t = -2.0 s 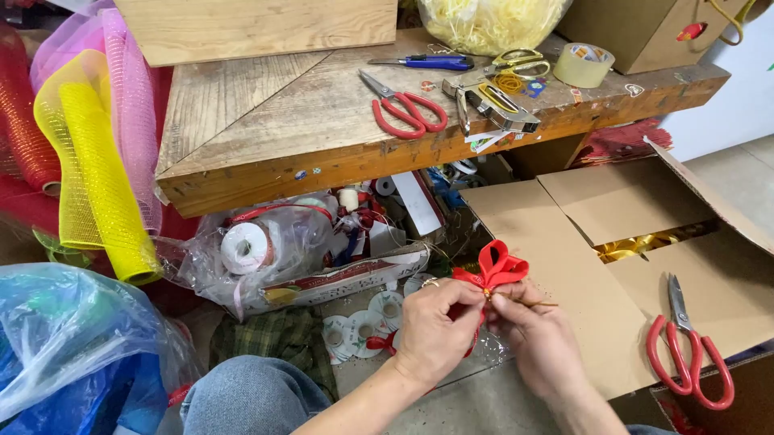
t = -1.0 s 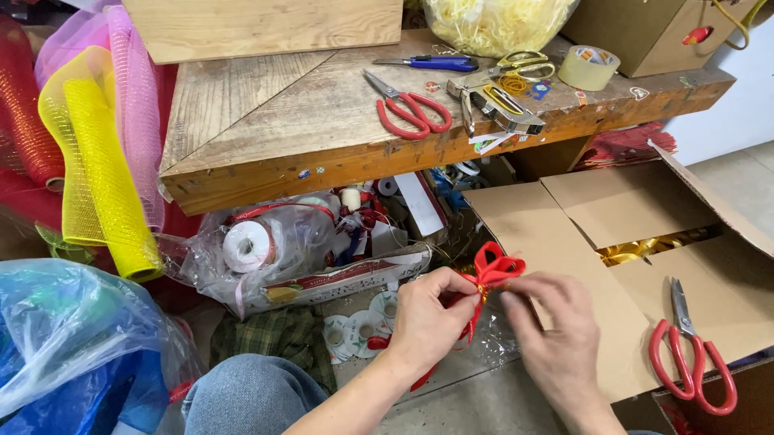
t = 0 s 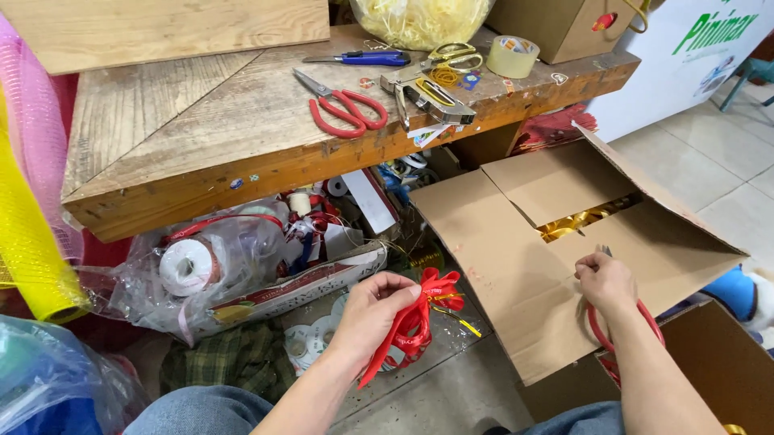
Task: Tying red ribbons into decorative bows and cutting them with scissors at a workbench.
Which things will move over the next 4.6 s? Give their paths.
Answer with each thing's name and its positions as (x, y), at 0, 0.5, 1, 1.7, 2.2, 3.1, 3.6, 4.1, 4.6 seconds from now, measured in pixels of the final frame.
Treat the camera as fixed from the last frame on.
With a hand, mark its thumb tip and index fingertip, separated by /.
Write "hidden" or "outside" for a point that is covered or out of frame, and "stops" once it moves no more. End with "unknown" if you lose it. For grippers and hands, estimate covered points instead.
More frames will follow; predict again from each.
red ribbon bow: (426, 300) (421, 311) (432, 279) (451, 313) (450, 312) (430, 298) (421, 288) (439, 300) (436, 289)
left hand: (419, 290)/(418, 289) (416, 290)/(415, 275) (419, 285)/(423, 272) (441, 314)/(437, 307) (447, 309)/(444, 295) (398, 277)/(400, 274) (418, 277)/(404, 256) (443, 307)/(438, 288) (432, 289)/(429, 288)
right hand: (588, 269)/(576, 269) (550, 251)/(559, 243) (452, 294)/(445, 277) (468, 275)/(454, 244) (454, 285)/(464, 289) (458, 274)/(458, 275) (474, 256)/(459, 265) (463, 274)/(457, 249) (464, 271)/(464, 282)

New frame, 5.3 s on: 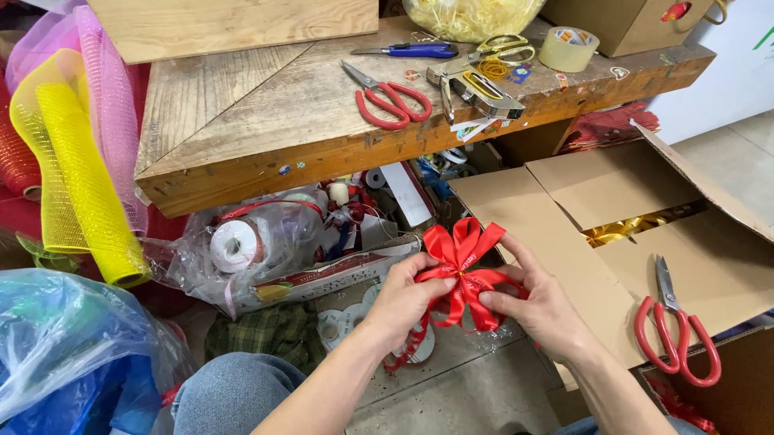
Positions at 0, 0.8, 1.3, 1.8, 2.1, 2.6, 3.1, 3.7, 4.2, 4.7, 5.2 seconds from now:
red ribbon bow: (461, 273) (471, 289) (465, 291) (476, 308) (477, 301) (471, 296) (474, 296) (476, 300) (473, 298) (467, 275) (469, 283)
left hand: (454, 281)/(454, 268) (470, 288)/(469, 287) (457, 274)/(454, 282) (478, 292)/(473, 295) (480, 303)/(473, 284) (479, 290)/(472, 277) (483, 305)/(472, 283) (481, 303)/(475, 279) (478, 298)/(471, 275) (466, 287)/(452, 249) (467, 295)/(464, 272)
right hand: (484, 295)/(496, 232) (500, 272)/(503, 267) (478, 278)/(480, 281) (481, 277)/(480, 282) (515, 254)/(509, 235) (492, 264)/(493, 271) (478, 279)/(489, 276) (492, 268)/(484, 251) (507, 260)/(507, 236) (518, 253)/(524, 233) (488, 268)/(487, 251)

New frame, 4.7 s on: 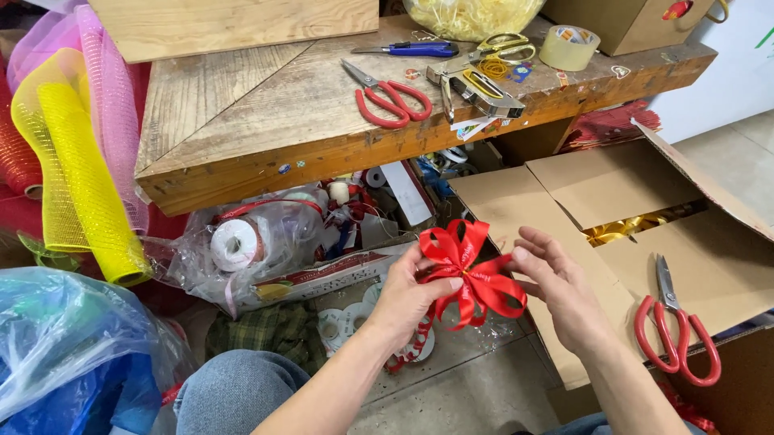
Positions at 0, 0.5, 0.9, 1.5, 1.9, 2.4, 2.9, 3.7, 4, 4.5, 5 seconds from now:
red ribbon bow: (466, 273) (468, 281) (484, 278) (467, 284) (476, 285) (495, 270) (525, 263) (609, 262) (577, 286) (605, 250) (417, 327)
left hand: (465, 285)/(451, 247) (466, 293)/(463, 270) (475, 295)/(469, 273) (462, 301)/(465, 284) (478, 287)/(475, 286) (465, 268)/(460, 260) (459, 287)/(458, 257) (482, 331)/(481, 264) (520, 332)/(528, 271) (497, 348)/(500, 310) (444, 286)/(455, 260)
right hand: (517, 251)/(523, 231) (487, 266)/(486, 249) (490, 265)/(494, 245) (497, 281)/(495, 247) (485, 281)/(485, 258) (515, 265)/(514, 244) (559, 261)/(544, 237) (640, 249)/(636, 240) (604, 263)/(581, 249) (635, 241)/(623, 225) (682, 298)/(678, 316)

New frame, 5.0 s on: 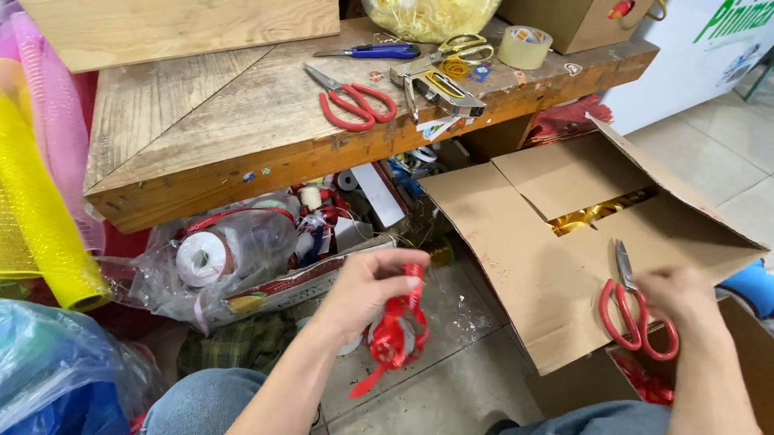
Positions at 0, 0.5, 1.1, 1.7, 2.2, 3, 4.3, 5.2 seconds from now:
red ribbon bow: (395, 329) (381, 269) (368, 220) (377, 214) (378, 215) (351, 202) (359, 225) (380, 252)
large red-handled scissors: (631, 294) (620, 297) (418, 321) (406, 331) (406, 334) (421, 324) (414, 306) (610, 257)
left hand: (419, 286)/(429, 259) (388, 275)/(392, 230) (385, 279)/(383, 202) (400, 287)/(395, 209) (403, 285)/(393, 206) (380, 256)/(360, 188) (402, 267)/(369, 201) (369, 229)/(383, 224)
right hand: (641, 280)/(638, 297) (623, 301)/(637, 311) (491, 326)/(449, 341) (466, 328)/(423, 341) (460, 329)/(456, 371) (492, 313)/(436, 330) (440, 303)/(406, 340) (591, 250)/(625, 292)

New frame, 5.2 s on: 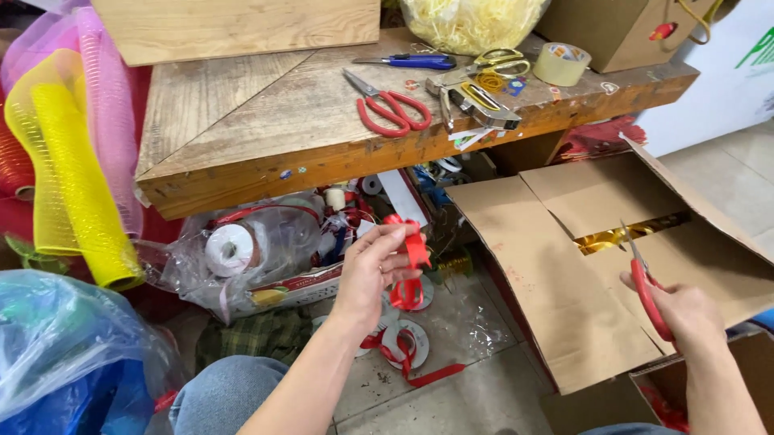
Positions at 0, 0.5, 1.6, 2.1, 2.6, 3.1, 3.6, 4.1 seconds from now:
red ribbon bow: (409, 256) (458, 276) hidden hidden hidden hidden hidden hidden
large red-handled scissors: (643, 280) (654, 326) stops
length of red printed ribbon: (417, 372) (417, 372) (405, 367) (448, 364) (403, 244) (493, 231) (418, 265) (438, 278)
left hand: (401, 233)/(414, 229) (449, 261)/(458, 276) (389, 221)/(399, 225) (368, 215)/(376, 218) (412, 215)/(412, 199) (402, 263)/(406, 263) (381, 241)/(389, 222) (433, 273)/(443, 252)
right hand: (620, 272)/(654, 318) (579, 292)/(596, 256) (406, 365)/(409, 362) (389, 321)/(388, 324) (428, 252)/(417, 237) (635, 228)/(638, 210) (517, 280)/(506, 265) (442, 296)/(439, 257)

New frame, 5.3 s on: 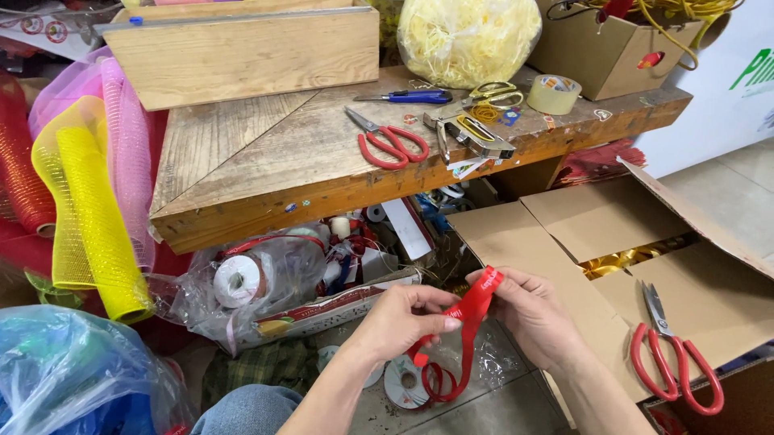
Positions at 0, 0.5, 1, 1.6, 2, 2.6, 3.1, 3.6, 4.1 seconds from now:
length of red printed ribbon: (472, 308) (443, 290) (450, 300) (429, 282) (427, 278) (444, 285) (446, 288) stops
left hand: (458, 323)/(462, 305) (449, 295)/(441, 297) (453, 303)/(448, 299) (431, 278)/(422, 279) (430, 276)/(421, 278) (446, 286)/(437, 288) (447, 290)/(442, 293) (449, 294)/(448, 297) (447, 289)/(448, 286)
right hand: (490, 277)/(471, 279) (466, 295)/(452, 284) (474, 282)/(473, 271) (614, 311)/(614, 313) (640, 274)/(635, 278) (483, 301)/(478, 299) (477, 302)/(470, 302) (468, 311)/(460, 302) (471, 306)/(463, 302)

